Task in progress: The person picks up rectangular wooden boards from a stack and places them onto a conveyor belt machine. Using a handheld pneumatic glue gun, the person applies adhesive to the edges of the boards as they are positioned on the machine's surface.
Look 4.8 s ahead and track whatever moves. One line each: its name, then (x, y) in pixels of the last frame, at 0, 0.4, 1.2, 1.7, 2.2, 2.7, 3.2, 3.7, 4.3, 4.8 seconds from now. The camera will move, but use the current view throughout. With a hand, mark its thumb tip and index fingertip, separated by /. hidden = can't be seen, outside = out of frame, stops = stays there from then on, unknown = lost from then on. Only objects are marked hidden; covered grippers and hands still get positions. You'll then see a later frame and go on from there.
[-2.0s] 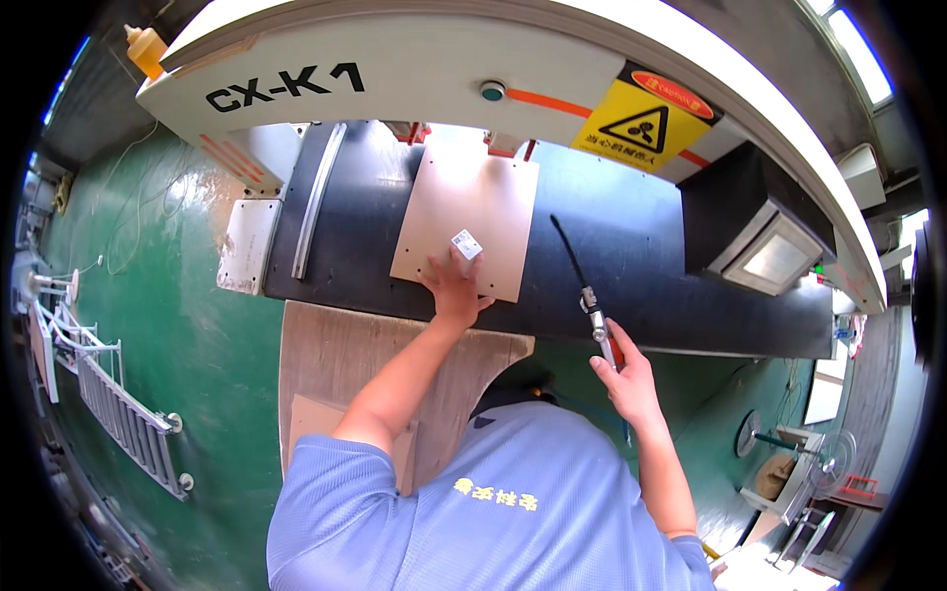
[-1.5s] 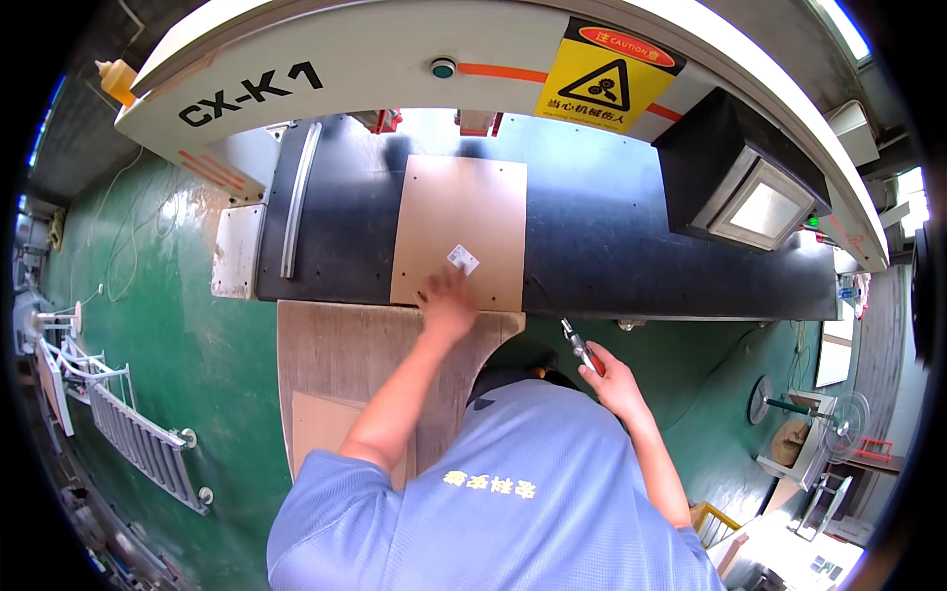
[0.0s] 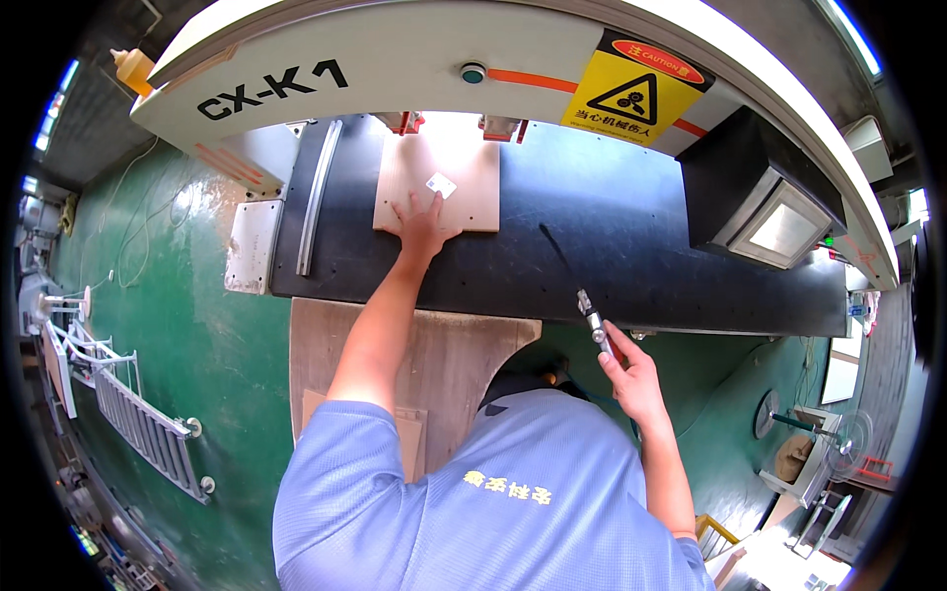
pneumatic gun with long black nozzle: (587, 309) (563, 229) (563, 306) (553, 334) (521, 347) (582, 331) (573, 333) (578, 327) (577, 335) (595, 347)
left hand: (458, 234)/(440, 195) (461, 226)/(444, 188) (460, 225)/(444, 188) (474, 239)/(455, 201) (441, 238)/(425, 205) (462, 228)/(437, 192) (455, 226)/(436, 192) (455, 225)/(436, 192) (433, 205)/(407, 177) (436, 211)/(397, 174)
right hand: (600, 358)/(607, 327) (586, 301)/(595, 251) (579, 346)/(586, 313) (575, 371)/(579, 343) (557, 377)/(557, 342) (598, 370)/(602, 342) (592, 378)/(597, 363) (593, 367)/(596, 357) (597, 376)/(597, 364) (614, 386)/(618, 370)

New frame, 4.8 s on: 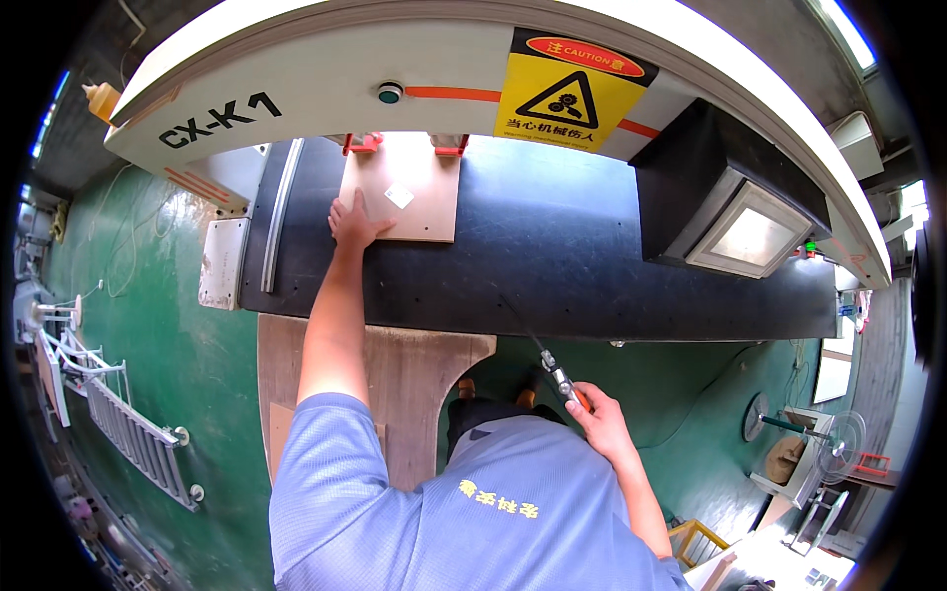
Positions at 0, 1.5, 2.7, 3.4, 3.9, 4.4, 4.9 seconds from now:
pneumatic gun with long black nozzle: (549, 363) (512, 372) (512, 264) (480, 196) (550, 347) (574, 377) (581, 416)
rectangular wooden board with white label: (402, 186) (610, 232) stops
rectangular wooden board with white label: (311, 443) (326, 456) (387, 196) (388, 189) (391, 189) (392, 180) (395, 188)
left hand: (396, 224)/(358, 188) (348, 490)/(313, 502) (441, 258)/(415, 213) (452, 238)/(421, 197) (425, 247)/(407, 213) (419, 243)/(400, 208) (436, 240)/(393, 206)
right hand: (569, 403)/(574, 387) (559, 392)/(541, 370) (540, 340)/(547, 290) (510, 282)/(520, 228) (565, 388)/(574, 358) (611, 411)/(601, 389) (622, 446)/(609, 419)

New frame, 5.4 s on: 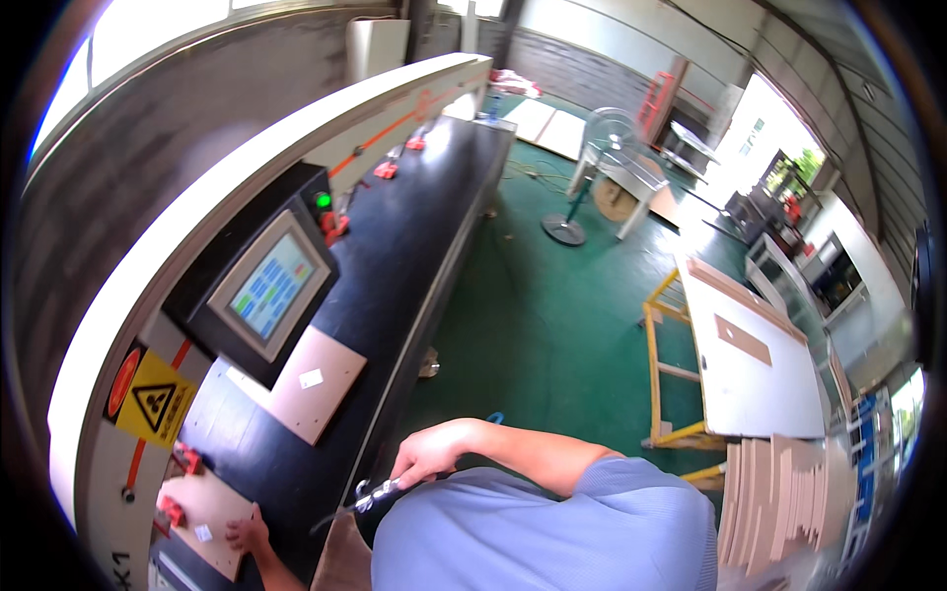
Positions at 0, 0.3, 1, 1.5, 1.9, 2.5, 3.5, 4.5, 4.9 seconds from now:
pneumatic gun with long black nozzle: (367, 499) (374, 481) (376, 471) (354, 443) (367, 366) (360, 354) (355, 492) (204, 503) (228, 508)
rectangular wooden board with white label: (204, 516) (204, 511) (203, 502) (202, 496) (213, 518) (215, 514) (234, 532) (209, 507) (204, 509)
left hand: (253, 510)/(224, 526) (249, 505)/(222, 523) (258, 464)/(226, 480) (251, 488)/(224, 505) (262, 507)/(230, 520) (261, 505)/(231, 517) (299, 537)/(263, 545) (234, 471)/(209, 485) (258, 519)/(227, 525)
right hand: (402, 488)/(400, 489) (410, 478)/(413, 481) (424, 472)/(407, 468) (410, 454)/(396, 442) (408, 403)/(392, 380) (398, 388)/(385, 369) (388, 483)/(375, 477) (257, 512)/(220, 496) (281, 514)/(246, 499)

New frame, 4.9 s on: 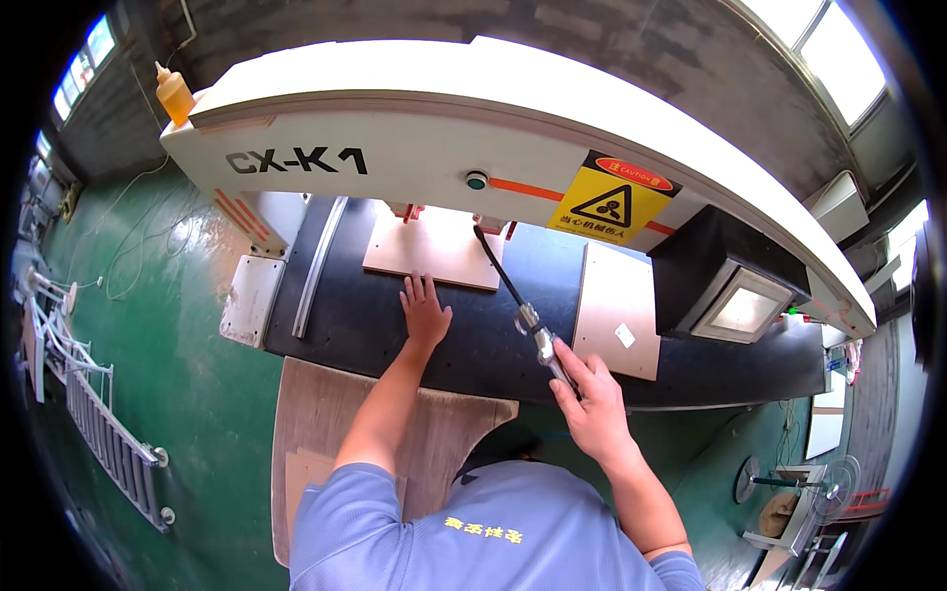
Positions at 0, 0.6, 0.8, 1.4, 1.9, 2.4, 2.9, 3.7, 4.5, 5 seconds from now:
pneumatic gun with long black nozzle: (530, 319) (530, 284) (512, 334) (706, 425) (564, 453) (581, 470) (590, 448) (583, 426) (579, 426) (575, 428)
right hand: (557, 384)/(559, 343) (550, 347)/(552, 308) (542, 388)/(541, 353) (688, 446)/(694, 433) (609, 478)/(597, 455) (618, 505)/(603, 487) (614, 487)/(607, 465) (604, 466)/(601, 455) (600, 463)/(592, 458) (597, 465)/(590, 460)

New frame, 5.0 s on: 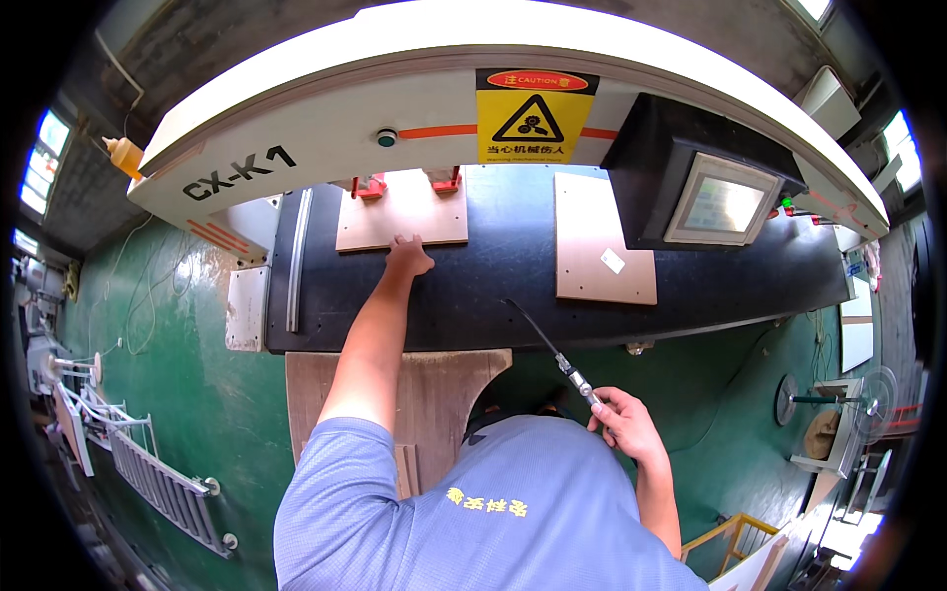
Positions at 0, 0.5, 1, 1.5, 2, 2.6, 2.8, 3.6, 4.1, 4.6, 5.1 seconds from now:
pneumatic gun with long black nozzle: (565, 366) (581, 376) (582, 350) (512, 270) (467, 231) (485, 260) (533, 320) (539, 379) (578, 373) (574, 379) (565, 379)
rectangular wooden board with white label: (402, 207) (403, 214) (404, 216) (416, 247) (403, 225) (404, 223) stops
left hand: (430, 263)/(415, 235) (468, 234)/(436, 213) (461, 255)/(442, 227) (414, 320)/(407, 269) (425, 276)/(406, 232) unknown
right hand: (595, 404)/(589, 399) (607, 416)/(604, 407) (604, 399)/(604, 379) (549, 334)/(550, 288) (511, 299)/(499, 252) (522, 319)/(519, 276) (561, 357)/(560, 328) (573, 409)/(562, 387) (597, 414)/(597, 389) (593, 417)/(590, 393) (587, 418)/(585, 394)

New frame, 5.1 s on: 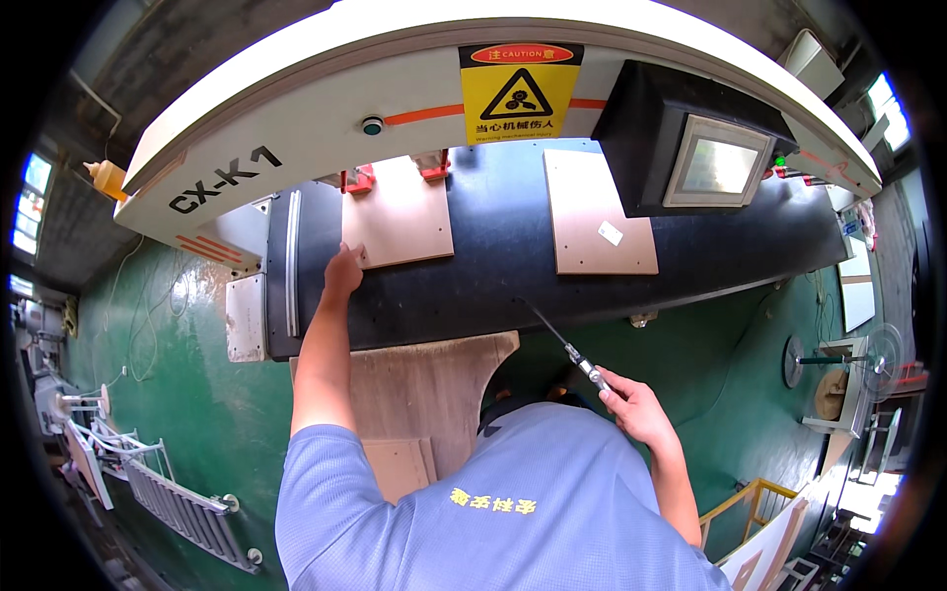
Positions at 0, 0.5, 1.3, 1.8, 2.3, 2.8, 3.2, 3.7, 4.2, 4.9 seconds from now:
pneumatic gun with long black nozzle: (576, 356) (575, 354) (570, 351) (576, 350) (569, 344) (543, 330) (524, 302) (585, 281) (650, 274) (649, 252)
rectangular wooden board with white label: (395, 210) (396, 210) (396, 211) (397, 214) (398, 215) (410, 227) (455, 272) (510, 273) (553, 288) (556, 284)
left hand: (351, 265)/(361, 243) (355, 266)/(362, 244) (356, 264)/(362, 245) (382, 248)/(349, 229) (386, 249)/(349, 231) (399, 268)/(362, 248) (446, 336)/(407, 308) (480, 323)/(454, 315) (521, 325)/(505, 323) (524, 309)/(506, 302)
right hand: (601, 394)/(597, 370) (603, 389)/(596, 366) (599, 387)/(591, 366) (604, 387)/(598, 366) (598, 378)/(591, 357) (577, 377)/(562, 359) (532, 348)/(520, 333) (587, 338)/(576, 317) (668, 289)/(663, 283) (669, 260)/(665, 258)

